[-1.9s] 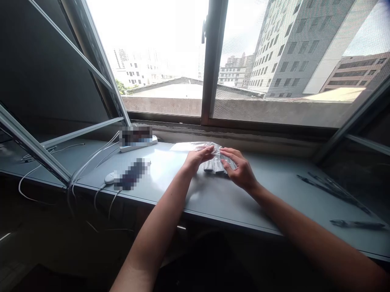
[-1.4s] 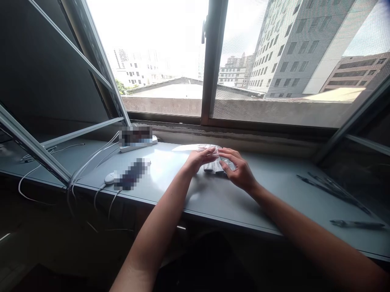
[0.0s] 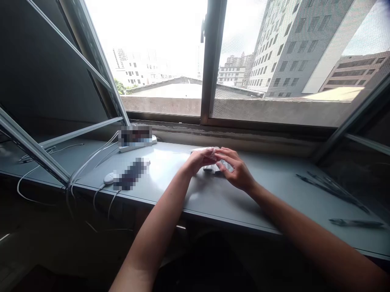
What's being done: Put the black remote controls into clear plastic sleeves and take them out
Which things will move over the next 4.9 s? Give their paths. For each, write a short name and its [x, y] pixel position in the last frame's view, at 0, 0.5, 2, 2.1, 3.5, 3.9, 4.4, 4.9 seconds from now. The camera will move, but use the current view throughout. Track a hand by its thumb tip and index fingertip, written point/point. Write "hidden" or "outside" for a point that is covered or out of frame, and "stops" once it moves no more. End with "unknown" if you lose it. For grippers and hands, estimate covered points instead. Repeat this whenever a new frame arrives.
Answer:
left hand: [214, 149]/[217, 152] [217, 149]/[219, 154] [206, 143]/[208, 144] [203, 142]/[208, 143] [187, 141]/[193, 136] [185, 141]/[190, 138] [184, 143]/[187, 139] [178, 144]/[184, 139]
right hand: [219, 164]/[213, 156] [219, 163]/[213, 154] [218, 165]/[213, 156] [218, 165]/[212, 158] [216, 170]/[209, 158] [216, 171]/[210, 155] stops

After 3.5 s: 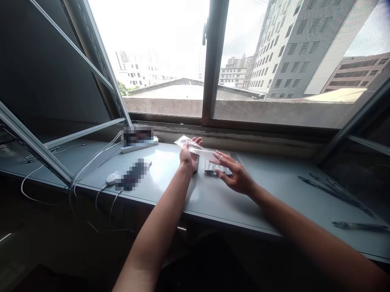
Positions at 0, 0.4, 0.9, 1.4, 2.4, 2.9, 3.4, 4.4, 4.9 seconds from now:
clear plastic sleeve: [196, 148] [195, 149] [195, 152] [193, 151] [193, 147] [188, 142] [188, 145] [185, 145] [179, 146]
left hand: [188, 142]/[194, 137] [187, 142]/[191, 139] [185, 144]/[188, 140] [179, 145]/[185, 140] [182, 138]/[188, 138] [194, 136]/[193, 135] [192, 137]/[193, 138] [191, 137]/[190, 139] [180, 137]/[180, 139]
right hand: [218, 171]/[210, 159] [217, 173]/[211, 156] [216, 174]/[210, 157] [216, 175]/[209, 161] [216, 162]/[212, 151] [203, 150]/[199, 149] [206, 158]/[202, 146] [204, 158]/[199, 151] [196, 178]/[192, 165]

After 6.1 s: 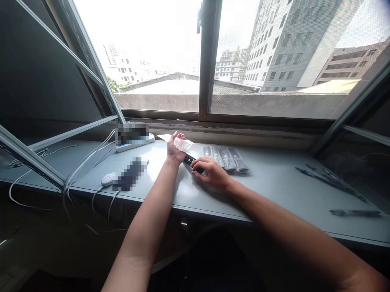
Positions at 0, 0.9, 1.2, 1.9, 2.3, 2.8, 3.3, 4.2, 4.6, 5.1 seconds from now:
black remote control: [192, 162] [203, 144] [204, 144] [205, 149] [207, 149] [208, 150] [211, 155] [210, 152] [207, 152] [202, 163]
left hand: [177, 131]/[177, 134] [176, 133]/[178, 135] [177, 133]/[178, 135] [177, 134]/[178, 135] [177, 134]/[178, 135] [177, 134]/[178, 136] [177, 134]/[178, 135] [177, 134]/[178, 135] [173, 136]/[178, 136] [171, 136]/[179, 136]
right hand: [193, 172]/[191, 173] [212, 148]/[212, 143] [212, 150]/[213, 144] [208, 155]/[204, 148] [212, 147]/[204, 148] [212, 148]/[205, 149] [212, 149]/[204, 149] [211, 148]/[205, 149] [204, 154]/[203, 149] [198, 166]/[197, 161]

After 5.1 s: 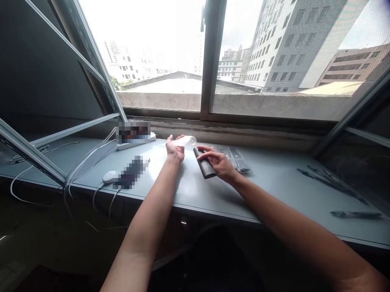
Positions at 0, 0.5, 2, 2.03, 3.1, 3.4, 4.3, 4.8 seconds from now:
clear plastic sleeve: [180, 142] [180, 143] [184, 135] [184, 135] [185, 136] [188, 135] [192, 138] [186, 145]
black remote control: [204, 162] [203, 158] [201, 162] [200, 162] [196, 152] [197, 152] [197, 147] [190, 149]
left hand: [172, 135]/[180, 135] [172, 135]/[178, 135] [199, 137]/[199, 132] [199, 137]/[199, 132] [187, 130]/[193, 129] [196, 135]/[196, 130] [197, 132]/[200, 133] [182, 131]/[187, 130]
right hand: [200, 165]/[199, 160] [198, 165]/[196, 158] [198, 157]/[198, 160] [198, 158]/[198, 160] [196, 162]/[198, 166] stops

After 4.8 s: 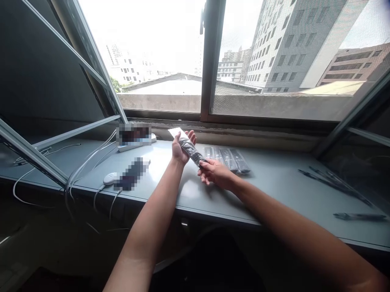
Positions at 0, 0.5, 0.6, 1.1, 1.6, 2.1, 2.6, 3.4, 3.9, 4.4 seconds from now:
clear plastic sleeve: [186, 146] [195, 146] [195, 146] [188, 152] [194, 151] [194, 153] [191, 154] [208, 151] [209, 146] [200, 154]
black remote control: [191, 151] [197, 149] [198, 149] [189, 154] [195, 152] [194, 153] [191, 153] [207, 152] [208, 148] [200, 155]
left hand: [182, 132]/[187, 131] [196, 134]/[197, 134] [197, 134]/[199, 135] [183, 134]/[183, 132] [192, 137]/[194, 137] [189, 134]/[191, 134] [186, 134]/[190, 132] [209, 146]/[216, 152] [207, 145]/[212, 144] [202, 154]/[205, 145]
right hand: [197, 162]/[200, 165] [198, 160]/[199, 161] [198, 159]/[200, 161] [193, 166]/[197, 172] [198, 161]/[201, 171] [198, 160]/[194, 171] [193, 168]/[191, 177] [203, 165]/[197, 166] [216, 147]/[216, 149] [241, 148]/[240, 148]

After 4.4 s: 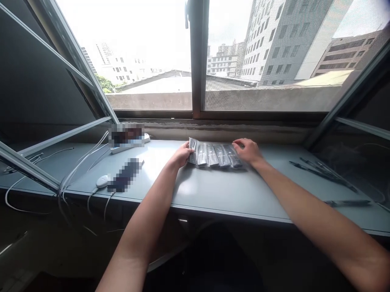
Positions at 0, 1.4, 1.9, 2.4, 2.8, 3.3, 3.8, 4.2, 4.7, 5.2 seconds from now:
clear plastic sleeve: [193, 152] hidden hidden [190, 160] stops
black remote control: [193, 152] hidden hidden [191, 161] stops
black remote control: [235, 157] [241, 151] [213, 162] [207, 161] [205, 160] [205, 159] [207, 161] [207, 161] [211, 164] [216, 168]
clear plastic sleeve: [235, 157] [240, 149] [213, 164] [207, 163] [205, 160] [204, 156] [204, 157] [202, 153] [201, 149] [201, 149]
left hand: [196, 152]/[198, 143] [204, 152]/[203, 148] [206, 142]/[207, 151] [199, 136]/[204, 141] [197, 136]/[200, 136] [195, 132]/[202, 137] [198, 135]/[205, 141] [198, 135]/[204, 143] [201, 138]/[207, 146] [204, 141]/[208, 149]
right hand: [234, 144]/[233, 144] [236, 146]/[239, 146] [210, 155]/[210, 156] [205, 163]/[208, 166] stops

